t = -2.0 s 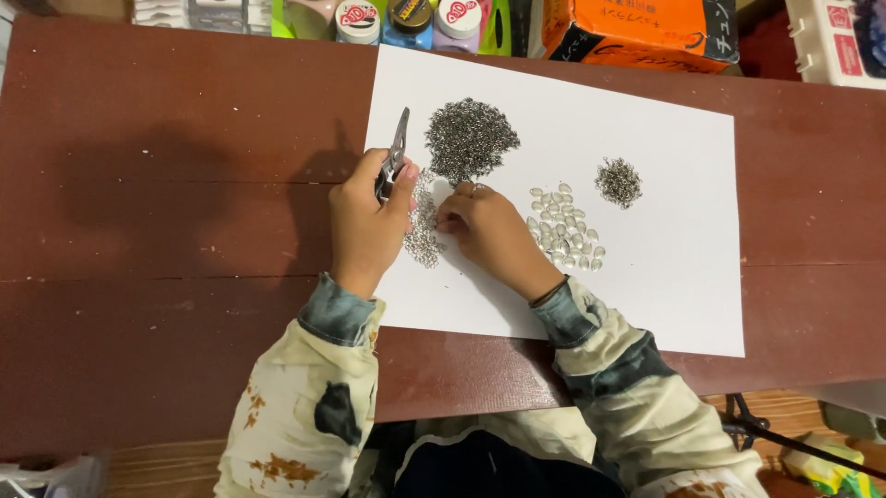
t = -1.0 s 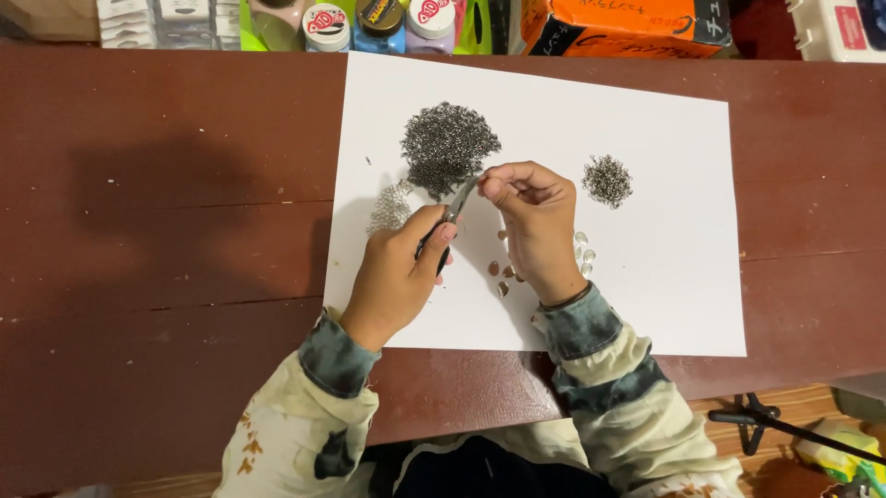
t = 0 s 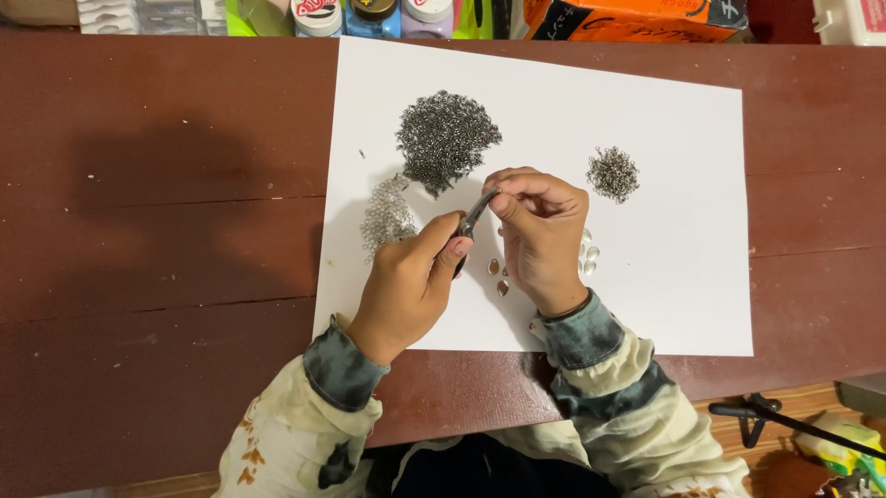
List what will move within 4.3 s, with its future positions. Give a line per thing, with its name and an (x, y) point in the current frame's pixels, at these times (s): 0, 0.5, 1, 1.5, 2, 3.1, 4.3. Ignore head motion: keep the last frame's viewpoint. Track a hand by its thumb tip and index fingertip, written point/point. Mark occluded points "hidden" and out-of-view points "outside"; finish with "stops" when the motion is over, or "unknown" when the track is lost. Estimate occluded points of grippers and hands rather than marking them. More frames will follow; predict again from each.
black-handled pliers: (465, 227) (462, 233) (449, 225) (410, 208) (412, 211) (428, 216) (443, 229)
small silver jump ring: (496, 191) (494, 195) (477, 177) (427, 161) (426, 166) (449, 170) (470, 183)
left hand: (461, 240)/(471, 225) (458, 242)/(470, 245) (446, 231)/(456, 247) (406, 212)/(420, 232) (407, 216)/(423, 232) (421, 225)/(434, 241) (438, 238)/(451, 261)
right hand: (489, 195)/(500, 188) (486, 198)/(500, 193) (478, 183)/(486, 168) (453, 177)/(452, 176) (450, 170)/(455, 175) (467, 169)/(470, 162) (472, 176)/(484, 150)

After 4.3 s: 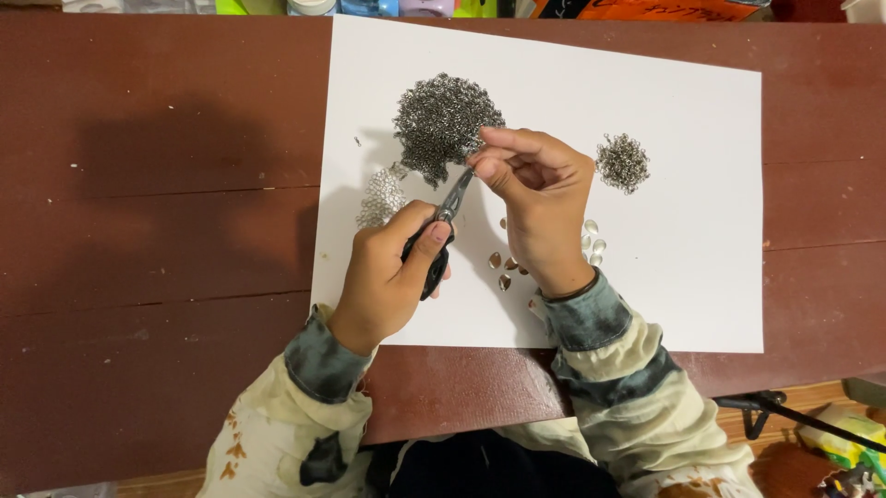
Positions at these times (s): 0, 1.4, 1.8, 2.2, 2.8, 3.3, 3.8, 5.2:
black-handled pliers: (443, 216) (440, 222) (438, 223) (431, 215) (415, 203) (380, 183) (400, 193) (419, 205)
left hand: (438, 225)/(451, 248) (436, 237)/(435, 239) (433, 236)/(428, 246) (427, 232)/(428, 230) (411, 213)/(419, 225) (375, 193)/(391, 205) (397, 205)/(397, 215) (416, 213)/(419, 224)
right hand: (473, 160)/(486, 133) (474, 175)/(487, 99) (474, 177)/(487, 98) (473, 175)/(487, 98) (487, 150)/(479, 160) (417, 204)/(420, 186) (429, 224)/(422, 228) (455, 169)/(454, 174)

